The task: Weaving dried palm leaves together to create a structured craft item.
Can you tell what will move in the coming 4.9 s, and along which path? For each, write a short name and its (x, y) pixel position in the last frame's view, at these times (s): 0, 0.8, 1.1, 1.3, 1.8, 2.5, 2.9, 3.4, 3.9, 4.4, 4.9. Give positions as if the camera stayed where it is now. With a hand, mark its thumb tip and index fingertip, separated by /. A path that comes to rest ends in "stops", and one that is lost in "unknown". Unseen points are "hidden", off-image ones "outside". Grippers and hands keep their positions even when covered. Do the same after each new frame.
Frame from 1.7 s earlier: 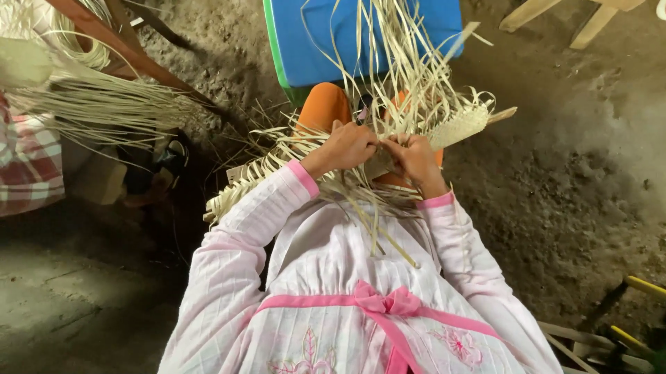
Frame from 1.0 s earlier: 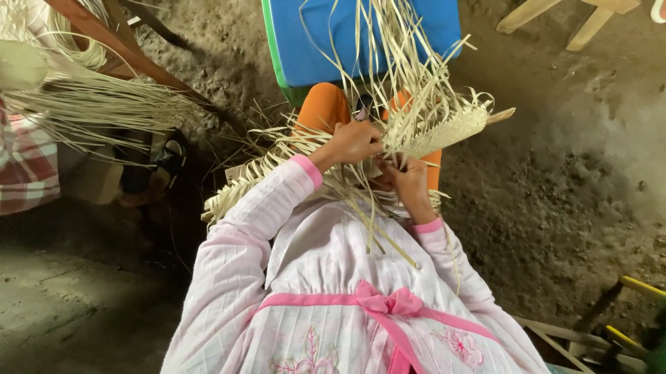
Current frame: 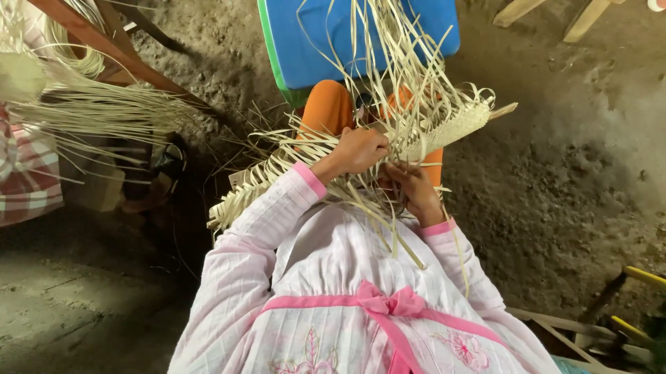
right hand: (387, 164)/(384, 171) (396, 150)/(401, 162) (401, 151)/(407, 164) (397, 165)/(398, 168) (401, 166)/(403, 160) (388, 163)/(386, 168) (408, 145)/(412, 154) (396, 147)/(402, 148) (398, 174)/(397, 165) (408, 161)/(410, 159) (393, 168)/(396, 178)

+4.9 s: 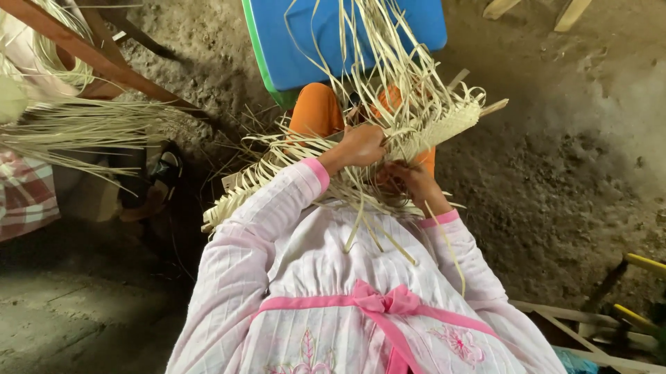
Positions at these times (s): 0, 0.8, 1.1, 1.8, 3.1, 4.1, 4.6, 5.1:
left hand: (382, 150)/(374, 156) (391, 145)/(377, 150) (401, 138)/(400, 131) (385, 141)/(375, 143) (394, 153)/(379, 156) (380, 145)/(373, 149) (375, 144)/(370, 147) (372, 142)/(372, 145)
right hand: (382, 166)/(385, 177) (396, 146)/(395, 149) (397, 151)/(397, 153) (390, 142)/(394, 142) (382, 173)/(388, 167) (555, 204)/(484, 165) outside (640, 237)/(625, 250)

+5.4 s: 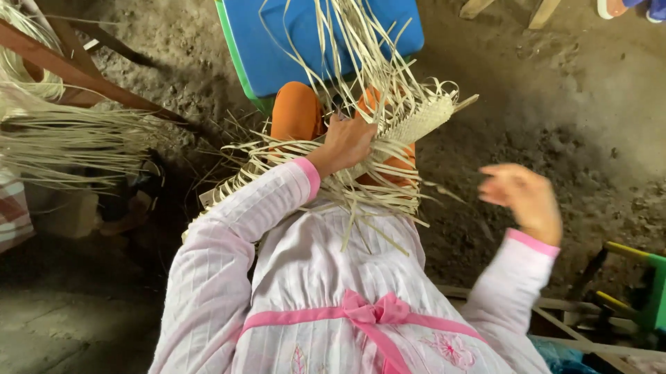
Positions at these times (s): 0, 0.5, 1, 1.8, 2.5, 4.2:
left hand: (363, 144)/(363, 145) (412, 64)/(398, 71) (351, 38)/(352, 49) (357, 147)/(356, 144) (256, 13)/(244, 1) (30, 130)/(43, 126)
right hand: (494, 174)/(486, 174) (370, 174)/(366, 163) (373, 173)/(376, 159) (377, 153)/(372, 144) (374, 149)/(377, 158) (380, 154)/(374, 145)

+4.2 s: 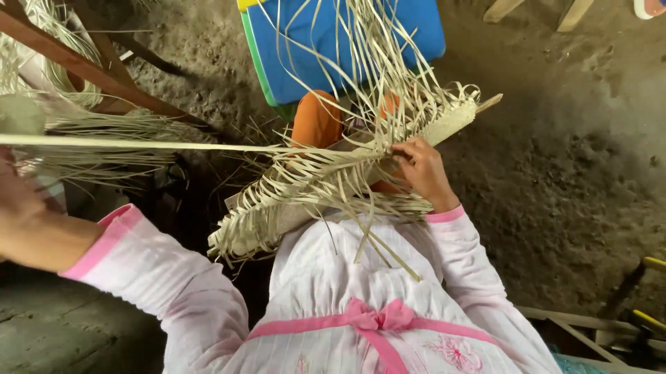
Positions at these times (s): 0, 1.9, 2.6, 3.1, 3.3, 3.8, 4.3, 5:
left hand: (68, 133)/(79, 130) (308, 106)/(307, 104) (357, 145)/(369, 139) (361, 139)/(374, 135) (359, 148)/(367, 141) (361, 145)/(360, 143) (359, 138)/(364, 138) (375, 146)/(356, 155)
right hand: (394, 156)/(389, 147) (402, 166)/(404, 168) (380, 160)/(371, 165) (378, 161)/(367, 168) (372, 158)/(362, 163) (386, 158)/(368, 166) (386, 151)/(363, 172) (408, 152)/(406, 145)

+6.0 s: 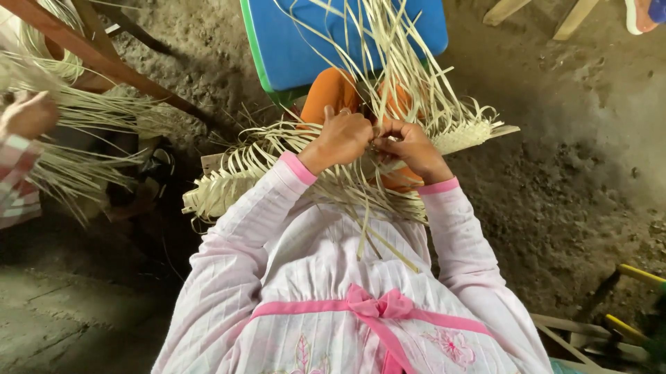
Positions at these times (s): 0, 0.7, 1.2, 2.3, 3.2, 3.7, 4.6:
left hand: (358, 142)/(358, 149) (362, 136)/(355, 152) (366, 141)/(357, 152) (373, 147)/(366, 156) (369, 144)/(364, 156) (376, 145)/(365, 153) (378, 152)/(369, 159)
right hand: (371, 143)/(377, 137) (372, 161)/(378, 158) (373, 165)/(375, 162) (388, 144)/(383, 148) (385, 164)/(385, 166) (403, 159)/(409, 159) (378, 163)/(376, 168)

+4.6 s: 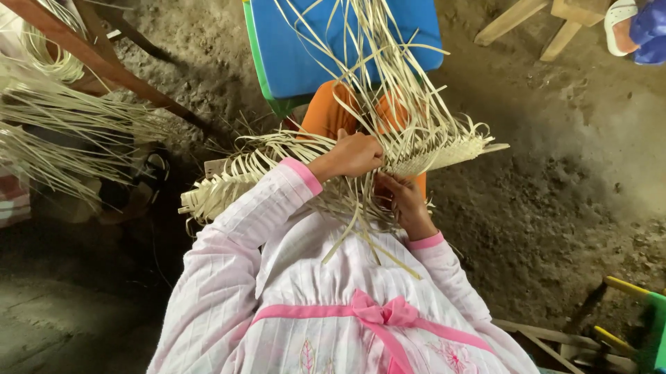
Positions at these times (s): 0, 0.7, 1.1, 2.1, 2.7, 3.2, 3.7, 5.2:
right hand: (375, 172)/(373, 176) (429, 140)/(433, 142) (384, 157)/(389, 163) (401, 170)/(404, 165) (380, 172)/(376, 179) (419, 145)/(421, 147) (393, 158)/(401, 166) (386, 178)/(383, 179)

